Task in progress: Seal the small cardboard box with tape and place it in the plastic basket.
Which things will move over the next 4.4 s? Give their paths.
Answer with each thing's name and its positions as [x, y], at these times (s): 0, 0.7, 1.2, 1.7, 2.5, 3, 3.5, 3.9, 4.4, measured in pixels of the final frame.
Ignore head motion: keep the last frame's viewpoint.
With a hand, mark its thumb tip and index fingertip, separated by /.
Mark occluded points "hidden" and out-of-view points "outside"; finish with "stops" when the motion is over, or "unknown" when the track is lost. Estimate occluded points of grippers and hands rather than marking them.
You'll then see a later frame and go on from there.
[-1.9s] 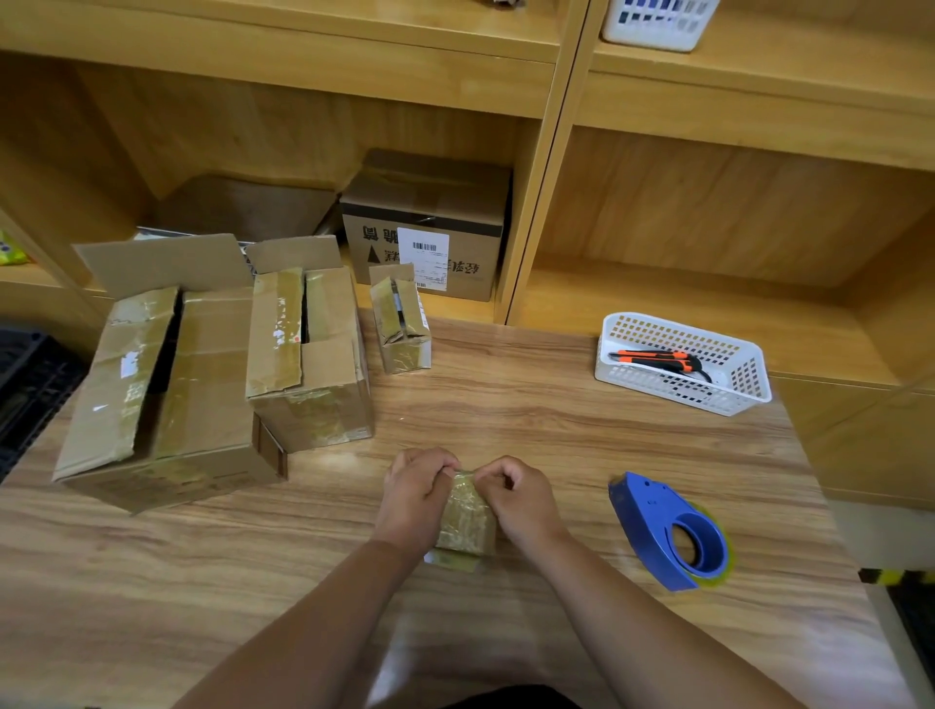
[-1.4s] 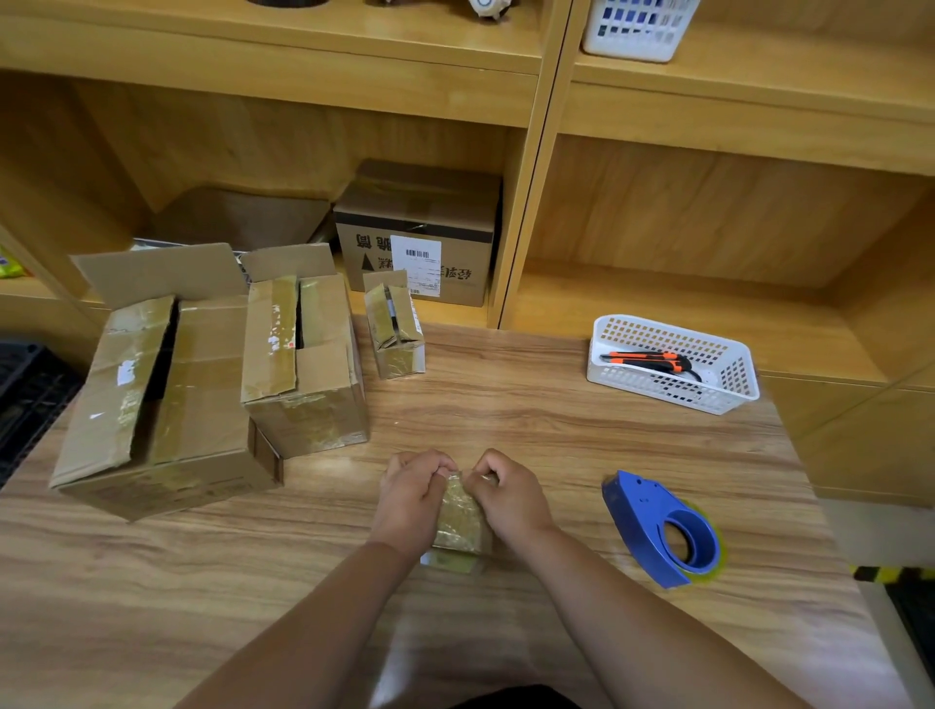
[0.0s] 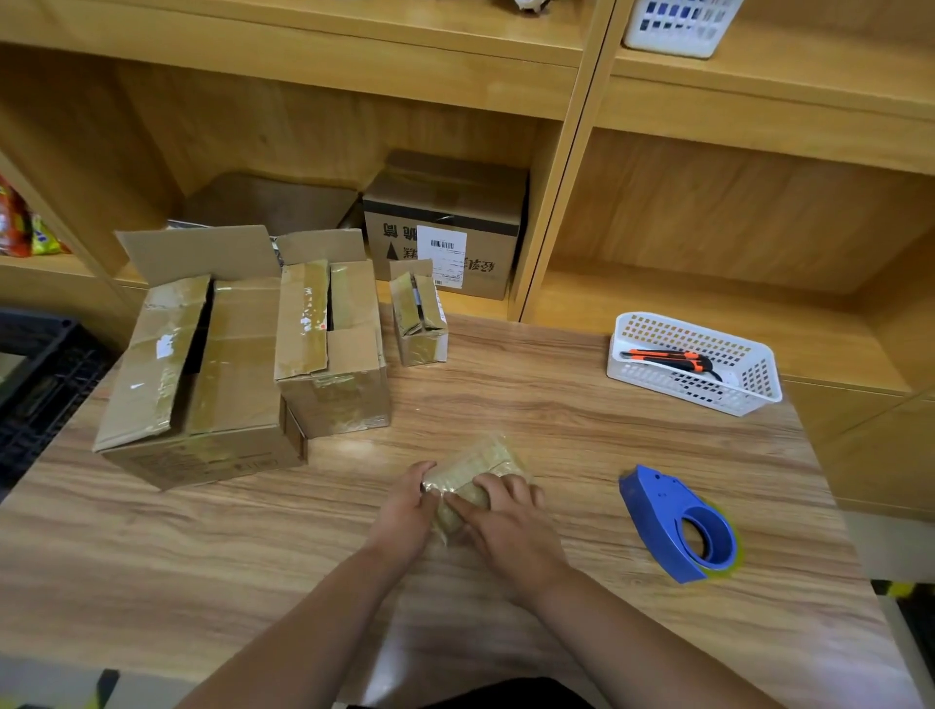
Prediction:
small taped cardboard box: [475, 479] [479, 485] [476, 476] [479, 484] [484, 487] [354, 557] outside outside outside
left hand: [436, 486]/[438, 464] [435, 473]/[439, 443] [468, 456]/[420, 458] [437, 454]/[430, 460] [471, 483]/[445, 478] [318, 591]/[302, 574] outside outside outside
right hand: [465, 533]/[451, 500] [490, 470]/[525, 425] [484, 450]/[515, 453] [514, 441]/[509, 461] [533, 453]/[522, 473] [399, 537]/[391, 546] outside outside outside

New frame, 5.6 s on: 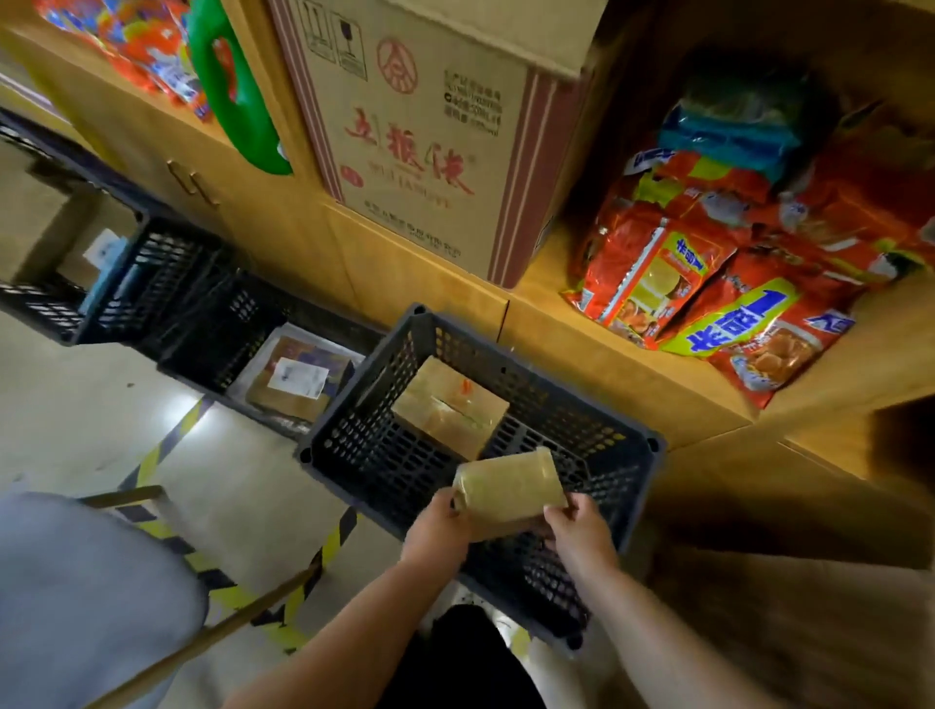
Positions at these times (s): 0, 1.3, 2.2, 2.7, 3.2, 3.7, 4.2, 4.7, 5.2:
small taped cardboard box: [510, 491] [507, 440] [507, 440] [507, 440] hidden hidden hidden hidden hidden
left hand: [468, 509]/[462, 494] [495, 462]/[501, 462] [607, 493]/[606, 496] outside outside outside outside outside outside
right hand: [544, 504]/[553, 499] [525, 457]/[530, 447] [689, 560]/[683, 549] outside unknown

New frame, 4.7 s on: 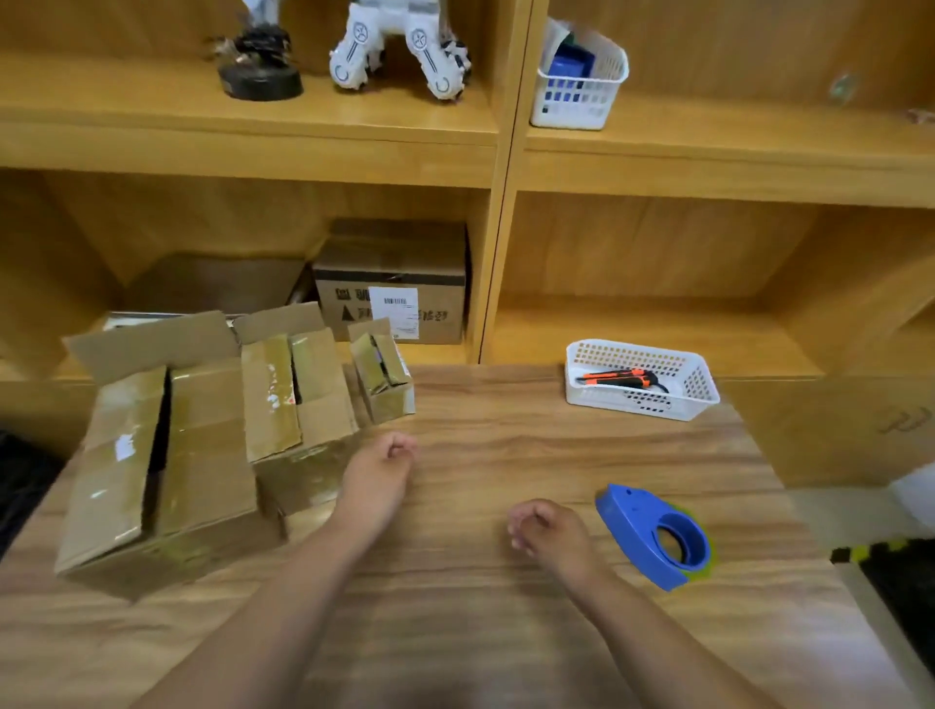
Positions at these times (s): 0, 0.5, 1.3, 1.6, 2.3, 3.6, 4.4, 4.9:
small cardboard box with white label: [383, 374] [374, 358] [464, 420] [493, 488] [497, 544] [502, 561] stops
left hand: [405, 449]/[420, 450] [400, 380]/[387, 352] [439, 415]/[441, 387] [476, 487]/[475, 450] [441, 511]/[458, 515] [468, 546]/[481, 541] [459, 560]/[456, 540] [455, 559]/[451, 540]
right hand: [521, 531]/[510, 531] [496, 488]/[482, 482] [502, 467]/[483, 460] [547, 468]/[528, 459] [547, 556]/[533, 528] [537, 568]/[528, 526] [525, 543]/[512, 521] [612, 540]/[607, 508]

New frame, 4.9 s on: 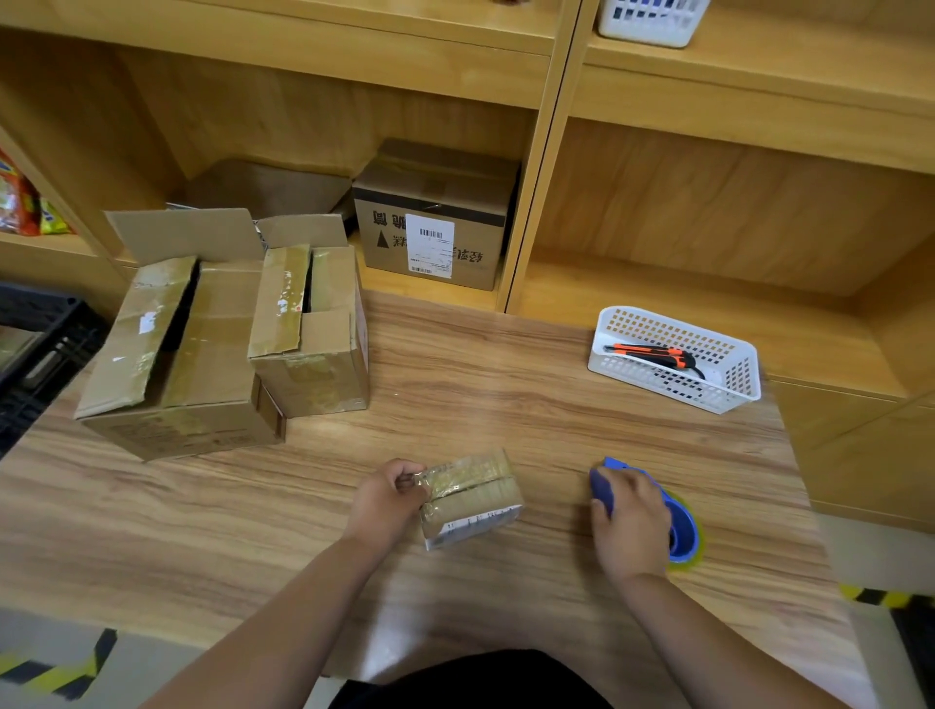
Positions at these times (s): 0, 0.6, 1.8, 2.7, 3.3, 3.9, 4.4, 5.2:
small cardboard box with white label: [467, 500] [467, 478] [462, 485] stops
blue tape dispenser: [652, 512] [613, 483] [542, 434] [555, 447] [531, 442] [529, 452] [604, 497] [613, 507]
left hand: [426, 491]/[427, 472] [438, 493]/[419, 486] [479, 410]/[487, 404] [466, 390]/[468, 405] [464, 402]/[472, 424] [474, 427]/[467, 448] [422, 401]/[466, 424] [431, 406]/[474, 420]
right hand: [596, 516]/[599, 484] [617, 514]/[636, 491] [560, 472]/[561, 451] [572, 448]/[590, 454] [540, 432]/[575, 458] [541, 430]/[577, 458] [593, 500]/[624, 500] [491, 437]/[488, 453]

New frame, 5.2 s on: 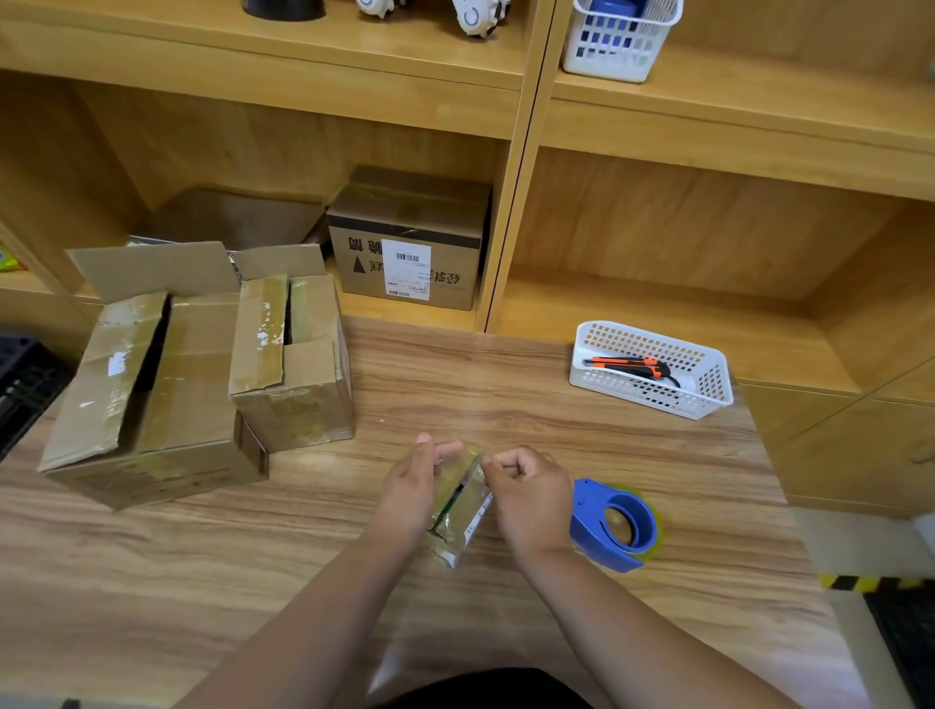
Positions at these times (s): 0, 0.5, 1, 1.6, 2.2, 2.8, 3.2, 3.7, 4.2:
small cardboard box with white label: [459, 507] [459, 507] [446, 503] [443, 481] [440, 484] [437, 485] [444, 478] stops
left hand: [422, 434]/[464, 445] [404, 496]/[422, 477] [406, 560]/[430, 497] [429, 564]/[443, 495] [428, 517]/[443, 464] [440, 491]/[444, 467] [452, 485]/[442, 478] [448, 491]/[439, 483] [456, 488]/[444, 467]
right hand: [483, 461]/[482, 478] [494, 492]/[505, 430] [472, 471]/[458, 417] [501, 501]/[502, 504] [475, 504]/[479, 516] [476, 501]/[477, 514] [480, 493]/[484, 511] [474, 492]/[497, 509] [493, 485]/[495, 493]

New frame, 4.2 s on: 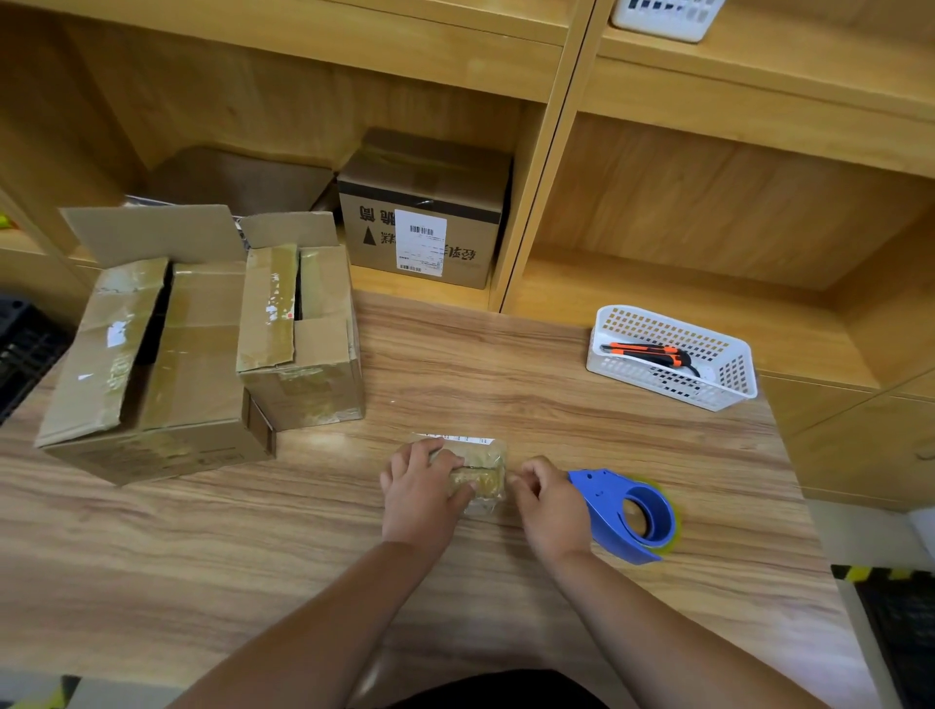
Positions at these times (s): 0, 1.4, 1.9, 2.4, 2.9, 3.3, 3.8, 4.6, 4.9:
blue tape dispenser: [624, 513] [624, 513] [616, 506] [592, 476] [568, 463] [549, 477] [557, 470] [504, 455] [498, 453]
left hand: [473, 477]/[460, 454] [462, 541]/[457, 485] [448, 550]/[442, 459] [471, 513]/[442, 446] [496, 496]/[532, 454] [490, 452]/[495, 457] [399, 468]/[399, 470] [379, 464]/[377, 472] [386, 466]/[378, 482]
right hand: [512, 476]/[514, 484] [524, 519]/[510, 491] [594, 519]/[621, 505] [589, 517]/[608, 497] [571, 509]/[584, 472] [569, 502]/[560, 458] [577, 448]/[597, 469] [502, 417]/[525, 427] [496, 418]/[525, 430]

